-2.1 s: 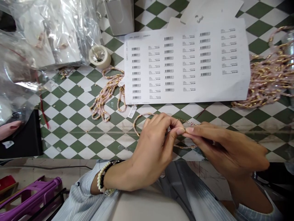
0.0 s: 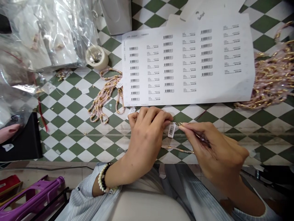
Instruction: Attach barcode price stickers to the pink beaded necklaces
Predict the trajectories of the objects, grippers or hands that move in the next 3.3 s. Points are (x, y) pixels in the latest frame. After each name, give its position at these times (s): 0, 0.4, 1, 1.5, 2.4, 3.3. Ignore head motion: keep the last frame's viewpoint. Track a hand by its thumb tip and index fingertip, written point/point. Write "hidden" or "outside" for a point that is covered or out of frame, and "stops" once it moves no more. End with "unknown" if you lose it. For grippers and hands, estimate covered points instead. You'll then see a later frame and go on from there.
left hand: (165, 118)/(172, 121) (170, 120)/(171, 125) (169, 121)/(173, 128) (171, 124)/(174, 131) (177, 129)/(178, 138) (168, 165)/(170, 158)
right hand: (185, 127)/(185, 128) (184, 128)/(183, 128) (182, 130)/(184, 131) (181, 136)/(184, 136) (182, 142)/(186, 143) (179, 148)/(175, 156)

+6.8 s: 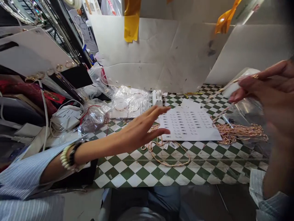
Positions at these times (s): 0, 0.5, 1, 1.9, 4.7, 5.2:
pink and gold beaded necklace: hidden (153, 134) (152, 128) (152, 122) (134, 153) (148, 154)

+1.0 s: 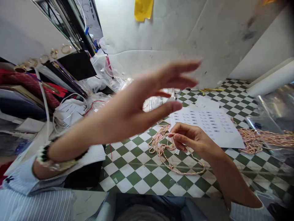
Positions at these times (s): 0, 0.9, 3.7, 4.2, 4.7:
pink and gold beaded necklace: (169, 138) (167, 127) (142, 160) (159, 163) (141, 158)
left hand: (172, 110)/(182, 74) (159, 129)/(165, 133) (104, 140)/(107, 129) (151, 164)/(158, 162) (163, 167)/(168, 165)
right hand: (173, 135)/(170, 138) (183, 123)/(182, 132) (203, 187)/(193, 177) (253, 136)/(258, 130) unknown

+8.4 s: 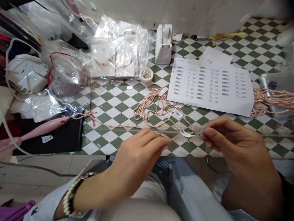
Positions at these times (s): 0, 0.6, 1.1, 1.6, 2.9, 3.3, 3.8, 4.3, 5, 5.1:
pink and gold beaded necklace: (131, 128) (129, 129) (129, 127) (125, 128) (125, 126) (125, 126) (119, 125) (119, 125) (116, 124) (116, 125)
white barcode price sticker: (202, 130) (176, 125) (170, 128) (184, 135) (167, 142) (176, 146) (179, 122) (162, 123) (155, 126) (156, 127)
left hand: (164, 141)/(173, 140) (168, 139)/(165, 144) (165, 139)/(166, 141) (153, 138)/(157, 136) (170, 147)/(167, 150) (172, 148)/(168, 151) (155, 137)/(154, 135) (153, 136)/(153, 141) (153, 144)/(152, 138) (151, 146)/(153, 137)
right hand: (202, 127)/(202, 130) (178, 123)/(177, 127) (169, 126)/(169, 133) (190, 137)/(186, 138) (198, 146)/(195, 144) (177, 144)/(180, 148) (177, 122)/(175, 125) (162, 122)/(159, 131) (152, 126)/(158, 140) (154, 127)/(159, 140)

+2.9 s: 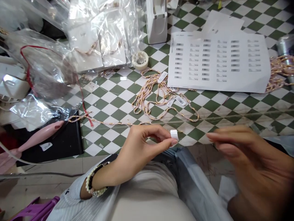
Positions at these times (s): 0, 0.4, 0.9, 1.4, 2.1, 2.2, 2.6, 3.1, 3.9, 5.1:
pink and gold beaded necklace: (124, 124) (124, 123) (119, 123) (119, 122) (114, 123) (115, 123) (119, 122) (120, 122) (122, 121) (121, 118)
white barcode price sticker: (174, 135) (186, 139) (185, 111) (165, 114) (158, 119) (159, 119) (159, 126) (159, 129) (159, 132) (160, 134)
left hand: (178, 140)/(175, 143) (180, 140)/(177, 144) (159, 129)/(158, 128) (158, 130)/(158, 135) (158, 139)/(157, 132) (157, 141)/(157, 132) (150, 136)/(157, 130) (152, 138)/(154, 137) (150, 139)/(157, 138) (158, 136)/(160, 135)
right hand: (212, 136)/(208, 134) (187, 136)/(190, 140) (183, 111)/(181, 115) (165, 114)/(163, 123) (155, 119)/(163, 133) (157, 120)/(165, 133) (158, 125)/(171, 137) (158, 128)/(169, 140) (158, 130)/(170, 141) (157, 128)/(161, 130)

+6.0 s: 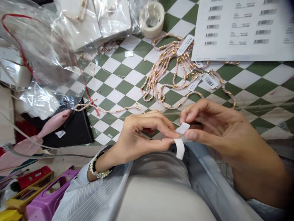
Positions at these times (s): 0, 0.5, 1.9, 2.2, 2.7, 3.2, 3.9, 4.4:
pink and gold beaded necklace: (129, 109) (126, 109) (117, 110) (118, 110) (121, 109) stops
white barcode price sticker: (180, 139) (181, 130) (178, 127) (180, 124) (181, 117) stops
left hand: (179, 142)/(178, 140) (180, 135)/(186, 132) (181, 116)/(172, 98) (184, 115)/(174, 94) (189, 119)/(181, 96) (192, 119)/(186, 97) (185, 112)/(187, 99) (187, 113)/(186, 99)
right hand: (183, 134)/(189, 121) (188, 137)/(194, 130) (182, 131)/(181, 135) (182, 131)/(182, 132) (179, 126)/(183, 124) (181, 122)/(186, 125) (178, 118)/(183, 123) (180, 118)/(184, 124)

